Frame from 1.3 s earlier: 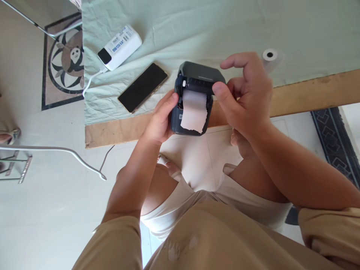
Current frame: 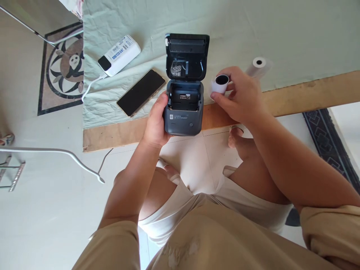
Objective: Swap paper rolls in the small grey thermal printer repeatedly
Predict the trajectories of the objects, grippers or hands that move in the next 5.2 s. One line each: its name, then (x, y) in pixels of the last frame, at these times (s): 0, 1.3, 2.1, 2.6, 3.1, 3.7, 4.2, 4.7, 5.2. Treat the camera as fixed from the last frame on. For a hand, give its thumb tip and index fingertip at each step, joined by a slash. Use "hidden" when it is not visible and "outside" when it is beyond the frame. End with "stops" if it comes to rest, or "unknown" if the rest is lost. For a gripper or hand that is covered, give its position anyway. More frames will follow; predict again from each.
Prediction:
paper roll with narrow core: (256, 68) hidden (185, 107) (188, 108) (187, 112) (188, 123) (186, 128) stops
left hand: (166, 90)/(181, 92) (173, 93)/(181, 89) (174, 100)/(179, 92) (186, 116)/(181, 93) (188, 120)/(183, 97) (185, 115)/(182, 93) (181, 107)/(183, 97) (173, 98)/(184, 97) (169, 95)/(180, 102)

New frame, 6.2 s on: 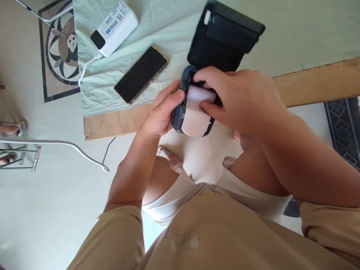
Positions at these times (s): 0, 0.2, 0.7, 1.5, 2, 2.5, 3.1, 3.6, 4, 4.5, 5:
small grey thermal printer: (195, 101) (195, 100) (192, 93) (191, 92) (190, 92) (190, 92) (191, 93) stops
paper roll with wide black core: (228, 68) (228, 68) (228, 68) (222, 65) (230, 65) (231, 69) (228, 70) (232, 69) (237, 50) (192, 79) (191, 92)
paper roll with narrow core: (201, 97) (204, 96) outside (277, 44) stops
left hand: (183, 85)/(191, 92) (182, 85)/(188, 93) (169, 76)/(182, 84) unknown
right hand: (203, 104)/(197, 84) (209, 102)/(197, 83) (300, 13)/outside (219, 83)/(216, 56) (225, 74)/(231, 45) (232, 73)/(230, 59) (227, 67)/(230, 52) (230, 60)/(232, 52) (223, 78)/(235, 22) (206, 86)/(201, 85) (189, 115)/(194, 111)

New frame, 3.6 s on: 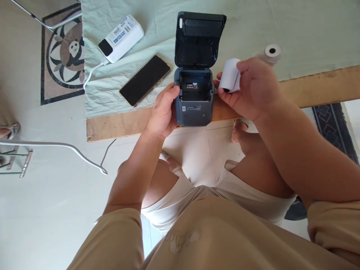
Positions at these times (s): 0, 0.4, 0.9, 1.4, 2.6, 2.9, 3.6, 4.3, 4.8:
paper roll with wide black core: (230, 76) (236, 60) (196, 84) (195, 95) (197, 115) (196, 116) (198, 97) (205, 102) (214, 92)
right hand: (228, 69)/(229, 62) (223, 83)/(233, 38) (207, 90)/(203, 89) (193, 115)/(197, 112) (202, 104)/(202, 72) (204, 103)/(204, 70) (210, 89)/(221, 64) (210, 109)/(201, 85) unknown

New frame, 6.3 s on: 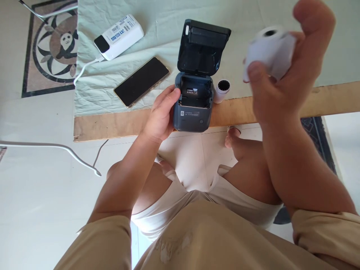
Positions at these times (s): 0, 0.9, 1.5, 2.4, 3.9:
paper roll with narrow core: (269, 52) (192, 104) (196, 104) (194, 123) (193, 118)
left hand: (179, 84)/(188, 92) (187, 98)/(188, 94) (192, 117)/(190, 87) (189, 101)/(191, 87) (177, 86)/(190, 86)
right hand: (249, 75)/(279, 24) (190, 121)/(193, 123) (207, 94)/(207, 95) (203, 108)/(201, 87) (203, 110)/(211, 84)

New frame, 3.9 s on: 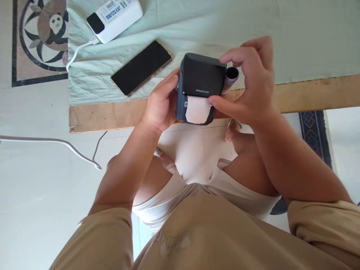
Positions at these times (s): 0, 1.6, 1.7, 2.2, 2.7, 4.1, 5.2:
paper roll with wide black core: (229, 78) (229, 78) (229, 78) (231, 70) (259, 48) (203, 90) (196, 110)
paper roll with narrow core: (198, 108) (281, 56) (266, 58) (270, 55) stops
left hand: (181, 71)/(196, 71) (189, 71)/(196, 77) (189, 71)/(197, 75) (185, 72)/(194, 74) (184, 74)/(194, 75) (202, 94)/(196, 78) (190, 79)/(194, 68)
right hand: (209, 99)/(220, 69) (258, 73)/(272, 51) (259, 72)/(278, 36) (224, 89)/(223, 54) (233, 74)/(243, 27) (228, 65)/(240, 29) (203, 98)/(205, 61)

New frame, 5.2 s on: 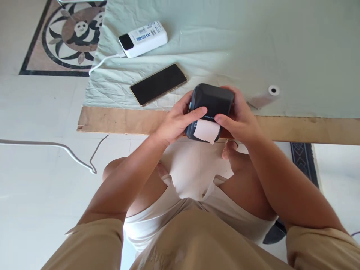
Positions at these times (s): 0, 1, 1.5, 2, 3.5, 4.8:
small grey thermal printer: (209, 112) (213, 108) (212, 115) (204, 104) (207, 107) (207, 106)
paper roll with wide black core: (207, 129) (213, 110) (215, 113) (254, 98) (232, 104) (232, 104)
paper roll with narrow core: (268, 95) (268, 95) (268, 95) (268, 95) (237, 85) (268, 94)
left hand: (208, 104)/(210, 95) (195, 91)/(211, 101) (210, 99)/(209, 112) (190, 85)/(207, 93) (193, 89)/(211, 96) (190, 87)/(213, 95)
right hand: (214, 119)/(218, 89) (234, 103)/(242, 82) (218, 116)/(212, 101) (245, 98)/(239, 96) (257, 98)/(257, 90) (268, 92)/(272, 89)

